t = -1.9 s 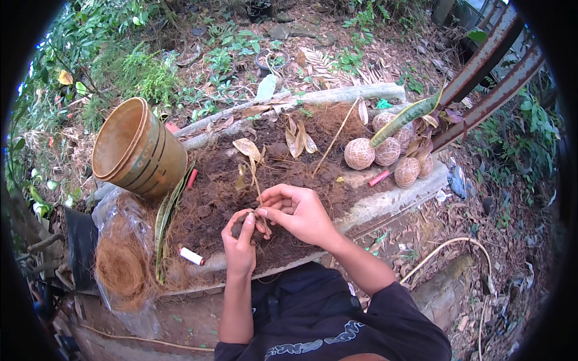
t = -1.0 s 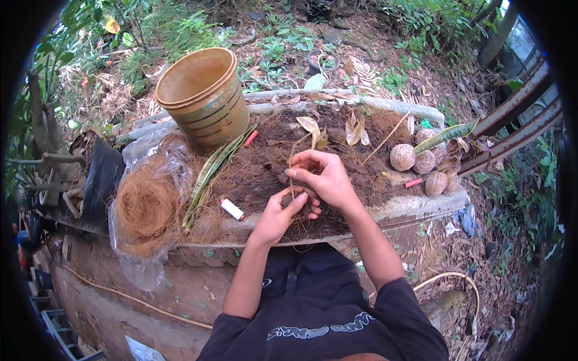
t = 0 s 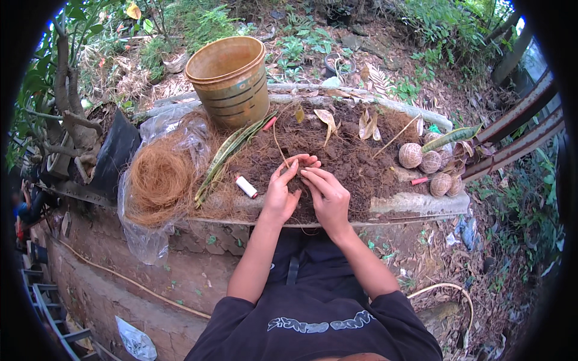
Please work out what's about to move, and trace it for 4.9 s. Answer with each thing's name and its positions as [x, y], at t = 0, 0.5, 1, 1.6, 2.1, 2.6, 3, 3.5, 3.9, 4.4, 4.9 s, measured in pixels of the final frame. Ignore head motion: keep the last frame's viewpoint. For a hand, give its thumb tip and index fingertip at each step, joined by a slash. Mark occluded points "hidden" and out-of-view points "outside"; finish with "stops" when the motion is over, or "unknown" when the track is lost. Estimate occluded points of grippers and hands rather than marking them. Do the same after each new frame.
soil ball with thin-stemmed seedling: [296, 179] [301, 178] [302, 172] [300, 170] [301, 172] [302, 171] [305, 172] [303, 168] [307, 170] [306, 169] [304, 166]
left hand: [295, 162]/[306, 156] [300, 157]/[311, 163] [290, 153]/[306, 154] [295, 155]/[304, 149] [297, 155]/[307, 154] [290, 145]/[303, 165] [298, 147]/[310, 167] [290, 141]/[297, 167] [297, 142]/[307, 162] [295, 147]/[311, 154] [293, 145]/[306, 158]
right hand: [308, 182]/[306, 169] [311, 187]/[306, 179] [305, 192]/[299, 181] [306, 182]/[304, 170] [304, 184]/[304, 170] [305, 181]/[304, 175] [303, 180]/[315, 149] [305, 183]/[307, 150] [304, 182]/[311, 148] [306, 167]/[310, 144] [300, 177]/[308, 146]

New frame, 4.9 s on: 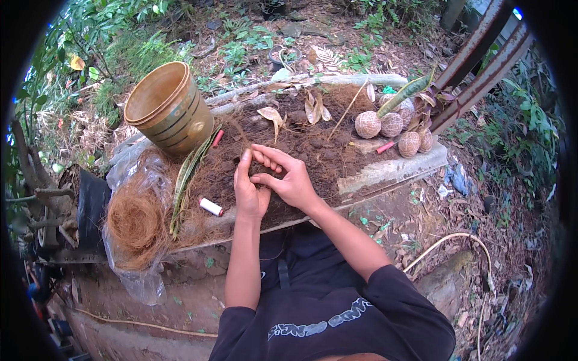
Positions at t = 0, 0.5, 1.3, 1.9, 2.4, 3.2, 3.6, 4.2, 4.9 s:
soil ball with thin-stemmed seedling: [257, 170] [260, 176] [256, 168] [257, 172] [255, 173] [262, 171] [254, 170] [246, 171] [235, 172]
left hand: [240, 153]/[257, 161] [242, 155]/[259, 162] [235, 147]/[259, 166] [240, 151]/[259, 158] [246, 150]/[257, 161] [250, 146]/[260, 167] [234, 146]/[259, 172] [237, 150]/[252, 158] [234, 153]/[243, 163]
right hand: [257, 182]/[256, 149] [262, 189]/[260, 150] [262, 181]/[259, 150] [265, 178]/[256, 170] [263, 183]/[251, 174] [267, 184]/[263, 153] [264, 169]/[261, 150] [288, 155]/[285, 144] [277, 158]/[277, 137]

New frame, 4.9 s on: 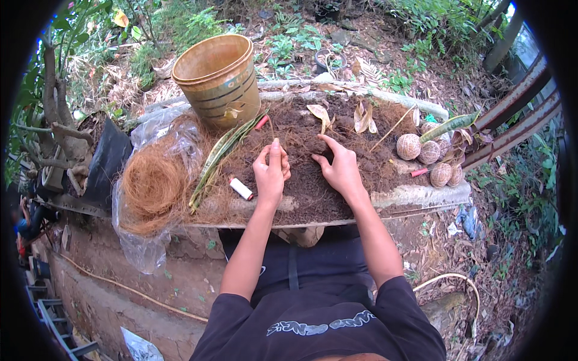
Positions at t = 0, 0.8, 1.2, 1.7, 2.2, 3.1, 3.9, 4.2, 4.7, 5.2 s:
soil ball with thin-stemmed seedling: [274, 161] [287, 160] [284, 158] [286, 160] [288, 161] [291, 162] [291, 164] [290, 166] stops
left hand: [278, 142]/[283, 154] [307, 155]/[293, 148] [301, 153]/[285, 147] [306, 155]/[294, 149] [276, 142]/[297, 149] [295, 150]/[297, 147] [283, 143]/[296, 149] [281, 143]/[294, 153] [273, 144]/[288, 149] [283, 146]/[292, 152]
right hand: [317, 158]/[321, 137] [308, 166]/[315, 146] [316, 160]/[320, 149] [313, 163]/[310, 141] [307, 163]/[307, 146] [309, 157]/[307, 148] [299, 168]/[295, 159] [297, 175]/[295, 162] stops

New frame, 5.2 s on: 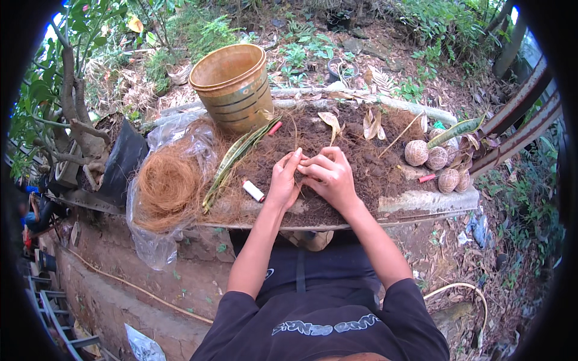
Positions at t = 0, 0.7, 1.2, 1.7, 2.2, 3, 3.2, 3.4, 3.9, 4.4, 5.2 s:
soil ball with thin-stemmed seedling: [298, 171] [298, 164] [303, 160] [301, 166] [301, 167] [303, 166] [297, 169] [292, 170] [284, 170] [286, 168] [300, 167]
left hand: [295, 150]/[304, 157] [283, 149]/[301, 147] [290, 147]/[304, 139] [292, 152]/[305, 148] [290, 149]/[301, 148] [276, 146]/[306, 139] [281, 148]/[304, 147] [291, 147]/[296, 152] [286, 146]/[289, 160] [295, 149]/[297, 159] [312, 158]/[312, 157]
right hand: [306, 181]/[303, 169] [307, 177]/[305, 158] [306, 172]/[311, 151] [309, 174]/[307, 163] [305, 174]/[303, 166] [303, 182]/[309, 154] [299, 187]/[298, 158] [324, 170]/[324, 150] [331, 182]/[334, 165] [337, 167]/[338, 156] [318, 171]/[318, 160]

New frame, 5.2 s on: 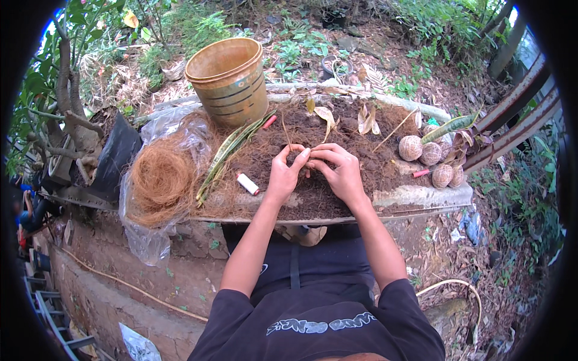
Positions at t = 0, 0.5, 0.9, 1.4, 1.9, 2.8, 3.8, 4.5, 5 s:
soil ball with thin-stemmed seedling: [294, 161] [294, 162] [290, 162] [293, 165] [296, 169] [299, 173] [293, 166] [294, 174] [296, 173]
left hand: [306, 152]/[306, 151] [306, 154]/[305, 150] [298, 151]/[295, 146] [290, 147]/[295, 149] [297, 151]/[302, 151] [305, 179]/[310, 169] [282, 149]/[299, 151] [283, 149]/[298, 153] [284, 150]/[304, 158]
right hand: [312, 164]/[313, 153] [312, 164]/[312, 155] [334, 159]/[333, 150] [300, 176]/[297, 166] [299, 183]/[297, 177] [293, 194]/[297, 150] [299, 178]/[305, 151] [294, 190]/[300, 168] [299, 184]/[306, 173]

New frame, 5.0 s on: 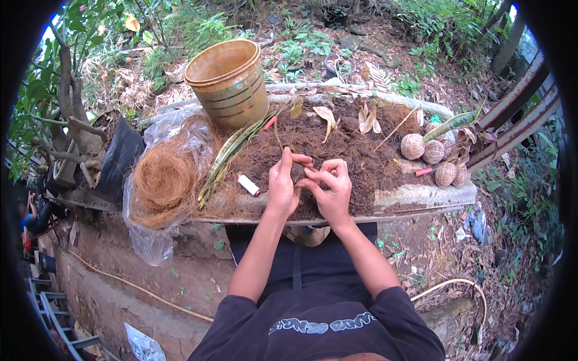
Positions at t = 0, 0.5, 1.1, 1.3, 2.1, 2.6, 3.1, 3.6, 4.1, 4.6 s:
left hand: [283, 150]/[304, 158] [291, 143]/[296, 164] [292, 149]/[305, 145] [282, 151]/[303, 153] [304, 162]/[305, 160] [289, 156]/[306, 158] [282, 149]/[296, 143] [292, 156]/[299, 151] [307, 161]/[308, 156] [297, 159]/[296, 153]
right hand: [299, 185]/[306, 174] [301, 181]/[313, 168] [336, 156]/[338, 143] [321, 163]/[321, 148] [311, 178]/[310, 167] [313, 173]/[313, 162] [327, 163]/[327, 155] [314, 168]/[318, 154] [312, 175]/[311, 164] [316, 170]/[316, 161]

